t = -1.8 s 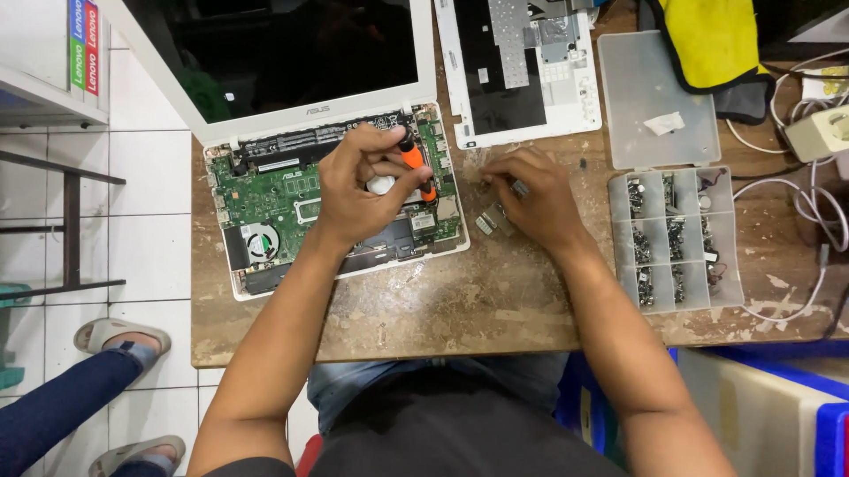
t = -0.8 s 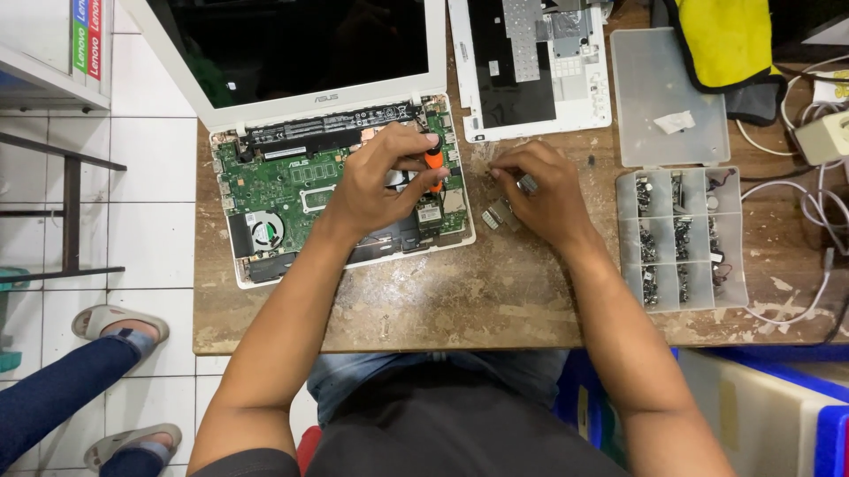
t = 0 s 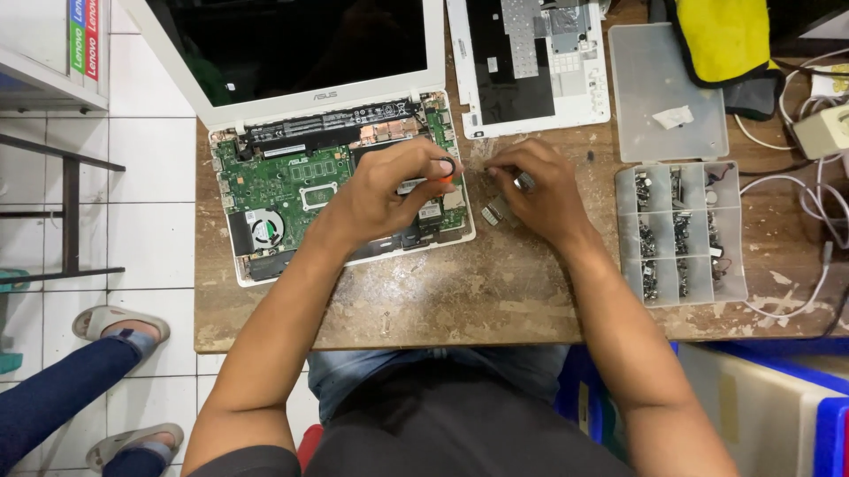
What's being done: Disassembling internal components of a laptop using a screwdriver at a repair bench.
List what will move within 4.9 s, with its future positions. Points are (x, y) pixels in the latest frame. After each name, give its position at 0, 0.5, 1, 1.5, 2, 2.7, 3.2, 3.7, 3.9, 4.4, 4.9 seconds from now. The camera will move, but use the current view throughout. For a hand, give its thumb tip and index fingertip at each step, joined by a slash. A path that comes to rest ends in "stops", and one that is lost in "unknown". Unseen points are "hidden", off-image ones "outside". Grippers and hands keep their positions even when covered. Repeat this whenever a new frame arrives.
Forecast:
orange and black screwdriver: (442, 178) (435, 178) (440, 177) (434, 181) (442, 185) (437, 183) (438, 178) (455, 177) (433, 179) (439, 163) (427, 158)
left hand: (452, 182)/(443, 177) (447, 179)/(440, 170) (451, 185)/(443, 169) (455, 192)/(438, 172) (463, 205)/(455, 178) (463, 201)/(445, 171) (459, 189)/(453, 169) (461, 188)/(465, 173) (461, 200)/(441, 166) (453, 181)/(447, 147) (436, 160)/(420, 136)
right hand: (490, 171)/(486, 169) (472, 187)/(471, 183) (470, 195)/(467, 189) (467, 195)/(465, 191) (465, 197)/(462, 192) (464, 199)/(462, 192) stops

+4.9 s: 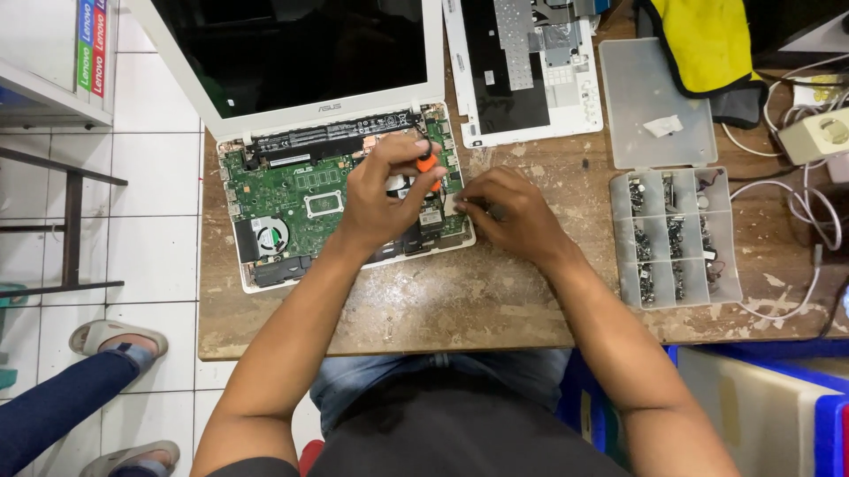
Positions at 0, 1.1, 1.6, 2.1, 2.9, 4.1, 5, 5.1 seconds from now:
orange and black screwdriver: (427, 166) (412, 178) (425, 195) (378, 162) (375, 167) (379, 164) (389, 170) (389, 169)
left hand: (436, 167)/(421, 145) (441, 193)/(424, 176) (431, 212)/(424, 207) (391, 178)/(385, 173) (384, 190)/(377, 179) (395, 186)/(391, 160) (409, 180)/(403, 158) (411, 181)/(402, 160)
right hand: (457, 207)/(457, 201) (487, 184)/(486, 174) (458, 218)/(456, 196) (453, 215)/(452, 193) (451, 211)/(452, 186) (444, 229)/(447, 203) (453, 196)/(461, 154) (457, 183)/(464, 145)

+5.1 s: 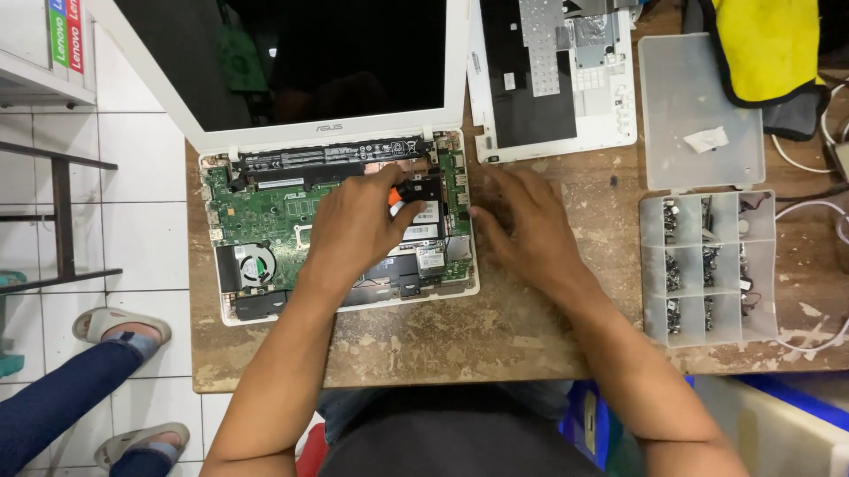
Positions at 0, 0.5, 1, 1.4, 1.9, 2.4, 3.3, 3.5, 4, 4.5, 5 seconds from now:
orange and black screwdriver: (395, 196) (393, 190) (453, 180) (494, 171) (494, 146) (489, 146) (487, 150) (484, 151) (476, 148) (478, 156) (487, 141)
left hand: (420, 211)/(411, 185) (418, 210)/(411, 176) (458, 205)/(453, 158) (450, 190)/(458, 170) (433, 207)/(443, 172) (431, 208)/(436, 159) (446, 208)/(443, 176) (456, 209)/(445, 177) stops
right hand: (472, 210)/(481, 169) (471, 189)/(458, 157) (443, 215)/(455, 173) (484, 179)/(499, 153) (493, 153)/(535, 104) (484, 156)/(518, 110) (468, 163)/(497, 131) (463, 166)/(485, 127) (456, 166)/(466, 120) (461, 171)/(489, 128) (473, 166)/(495, 113)

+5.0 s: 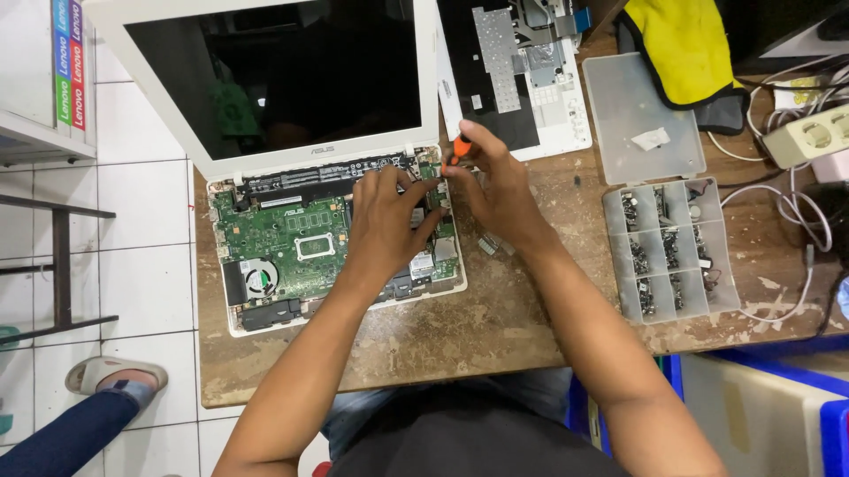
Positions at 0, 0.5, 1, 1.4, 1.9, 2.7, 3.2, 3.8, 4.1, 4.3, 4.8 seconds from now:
orange and black screwdriver: (459, 148) (462, 158) (464, 154) (458, 153) (458, 156) (544, 135) (543, 144) (546, 154) (544, 158) (544, 163) (547, 176)
left hand: (438, 214)/(432, 189) (439, 214)/(433, 190) (437, 214)/(433, 190) (437, 211)/(434, 189) (439, 212)/(433, 191) (441, 209)/(434, 182) (514, 226)/(499, 195) (490, 204)/(487, 187) (424, 169)/(423, 153) (415, 171)/(418, 150) (415, 179)/(428, 159)
right hand: (450, 172)/(463, 123) (446, 178)/(463, 127) (449, 171)/(475, 125) (444, 171)/(461, 127) (453, 169)/(467, 122) (529, 137)/(572, 88) (532, 139)/(566, 92) (538, 169)/(538, 118) (526, 168)/(534, 120) (510, 169)/(518, 130) (446, 217)/(446, 178)

